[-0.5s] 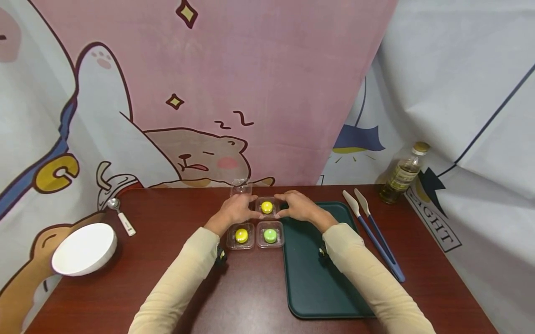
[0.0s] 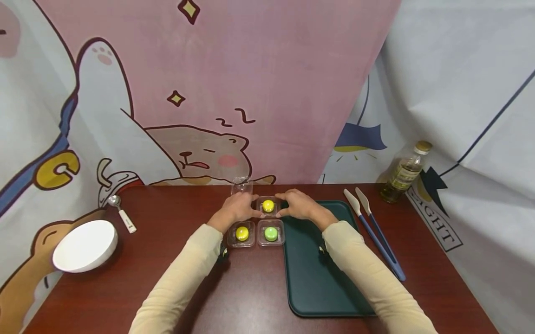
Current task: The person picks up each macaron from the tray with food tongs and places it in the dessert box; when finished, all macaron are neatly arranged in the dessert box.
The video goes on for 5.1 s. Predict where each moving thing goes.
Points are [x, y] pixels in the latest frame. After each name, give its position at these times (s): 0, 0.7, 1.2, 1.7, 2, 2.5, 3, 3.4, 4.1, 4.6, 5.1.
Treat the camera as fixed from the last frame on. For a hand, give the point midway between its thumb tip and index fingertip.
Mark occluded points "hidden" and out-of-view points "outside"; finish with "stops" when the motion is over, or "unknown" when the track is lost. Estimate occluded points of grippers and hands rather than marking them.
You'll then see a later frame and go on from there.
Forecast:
clear plastic dessert box lid: [242, 186] [242, 186] [242, 186] [242, 186] [242, 186] [242, 186] [241, 187] [240, 188] [231, 182] [235, 185] [240, 186]
left hand: [267, 206] [253, 191] [222, 184] [228, 186] [231, 186] [234, 190] [237, 192] [236, 192] [226, 189] [230, 190] [237, 189]
right hand: [281, 206] [282, 202] [260, 204] [253, 210] [252, 211] [255, 214] [255, 214] [254, 214] [253, 211] [255, 196] [255, 189]

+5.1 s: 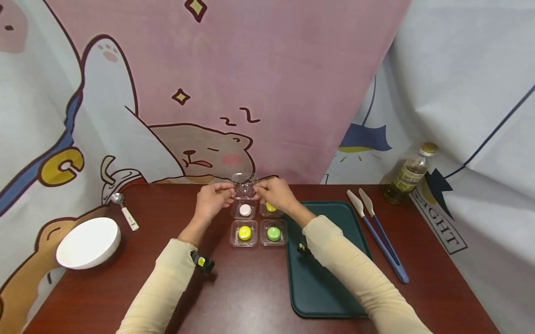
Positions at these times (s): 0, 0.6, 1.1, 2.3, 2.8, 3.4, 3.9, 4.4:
clear plastic dessert box lid: [243, 186] [246, 185] [246, 186] [245, 195] [245, 203] stops
left hand: [240, 188] [245, 187] [245, 187] [244, 195] [243, 201] [241, 207] stops
right hand: [259, 188] [261, 184] [258, 189] [257, 196] [258, 202] [256, 207] stops

